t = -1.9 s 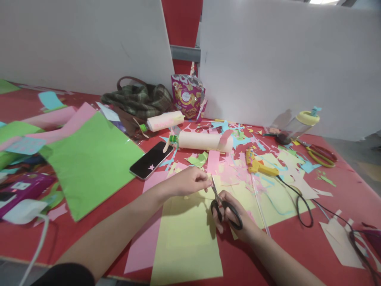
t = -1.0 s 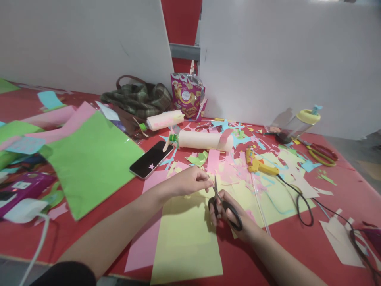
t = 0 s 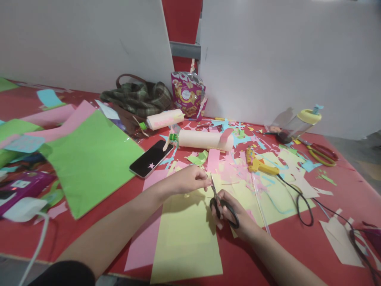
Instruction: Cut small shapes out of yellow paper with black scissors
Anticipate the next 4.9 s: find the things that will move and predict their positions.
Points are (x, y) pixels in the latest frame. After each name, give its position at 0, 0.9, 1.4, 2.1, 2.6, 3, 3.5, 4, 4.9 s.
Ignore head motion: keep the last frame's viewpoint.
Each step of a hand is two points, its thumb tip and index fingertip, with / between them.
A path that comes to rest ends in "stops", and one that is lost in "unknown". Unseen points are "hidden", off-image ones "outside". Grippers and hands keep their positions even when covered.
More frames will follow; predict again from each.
black scissors: (218, 202) (218, 201) (221, 199) (221, 197) (221, 196) (221, 196) (221, 196) (222, 195) (233, 189)
small yellow paper piece: (211, 180) (213, 182) (215, 181) (216, 181) (218, 180) (218, 180) (218, 181) (218, 182) (220, 198)
left hand: (212, 183)/(205, 193) (215, 185)/(205, 194) (217, 183)/(212, 194) (219, 182)/(211, 192) (220, 182)/(215, 194) (221, 184)/(215, 195) (221, 183)/(216, 195) (222, 183)/(214, 194) (222, 201)/(213, 211)
right hand: (225, 210)/(223, 209) (225, 210)/(222, 209) (225, 203)/(219, 204) (225, 202)/(221, 203) (223, 201)/(221, 202) (222, 200)/(220, 202) (222, 201)/(222, 203) (221, 201)/(225, 200) (222, 201)/(233, 191)

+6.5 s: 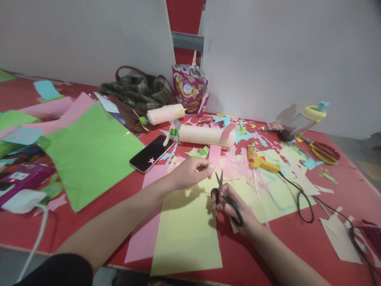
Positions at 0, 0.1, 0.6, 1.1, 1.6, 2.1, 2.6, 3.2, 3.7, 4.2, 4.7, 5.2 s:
small yellow paper piece: (214, 168) (214, 170) (216, 175) (217, 175) (216, 176) (218, 177) (218, 177) (218, 177) (214, 178) stops
left hand: (214, 170)/(204, 178) (214, 172)/(203, 179) (214, 178)/(205, 185) (214, 179)/(206, 187) (215, 179)/(207, 188) (217, 179)/(208, 188) (216, 178)/(208, 188) (217, 179)/(209, 188) (212, 181)/(205, 189) (211, 181)/(204, 189) (212, 181)/(205, 189) (215, 181)/(206, 189)

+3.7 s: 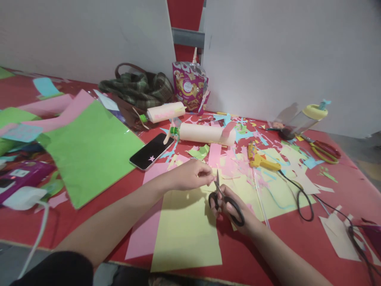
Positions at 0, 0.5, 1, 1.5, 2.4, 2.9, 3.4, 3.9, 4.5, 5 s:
left hand: (212, 179)/(205, 187) (211, 179)/(204, 187) (213, 179)/(206, 187) (215, 179)/(206, 187) (220, 178)/(210, 185) (221, 177)/(217, 188) (222, 178)/(218, 190) (222, 177)/(218, 191) (222, 179)/(217, 191) (221, 179)/(214, 190)
right hand: (228, 205)/(222, 202) (225, 204)/(222, 205) (224, 204)/(222, 203) (225, 203)/(223, 202) (226, 198)/(223, 199) (227, 198)/(224, 198) (227, 197)/(224, 198) (224, 196)/(223, 197) stops

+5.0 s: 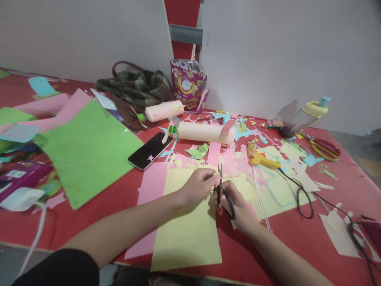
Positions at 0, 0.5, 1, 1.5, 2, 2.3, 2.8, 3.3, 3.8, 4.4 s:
black scissors: (222, 189) (233, 181) (231, 183) (234, 182) (229, 184) (219, 190) stops
small yellow paper piece: (218, 176) (219, 186) (219, 191) (220, 187) (218, 179) (213, 168) (214, 169) stops
left hand: (220, 177)/(213, 188) (222, 188)/(216, 198) (218, 192)/(214, 203) (220, 187)/(213, 196) (216, 179)/(208, 187) (214, 168)/(207, 178) (213, 171)/(207, 179) (211, 173)/(204, 180) (213, 172)/(207, 180) (211, 174)/(203, 181)
right hand: (221, 194)/(223, 196) (226, 189)/(234, 186) (220, 192)/(232, 186) (223, 190)/(235, 185) (222, 189)/(230, 187) (225, 200)/(222, 193) (228, 205)/(222, 194) (228, 205)/(221, 196) (231, 202)/(221, 195) (228, 202)/(221, 198)

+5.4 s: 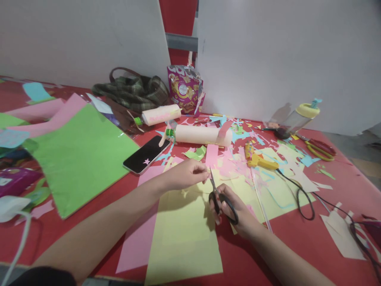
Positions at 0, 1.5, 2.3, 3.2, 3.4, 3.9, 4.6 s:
left hand: (209, 176)/(199, 182) (212, 176)/(207, 187) (211, 175)/(208, 187) (210, 177)/(205, 187) (209, 178)/(203, 187) (209, 178)/(201, 186) (214, 176)/(210, 187)

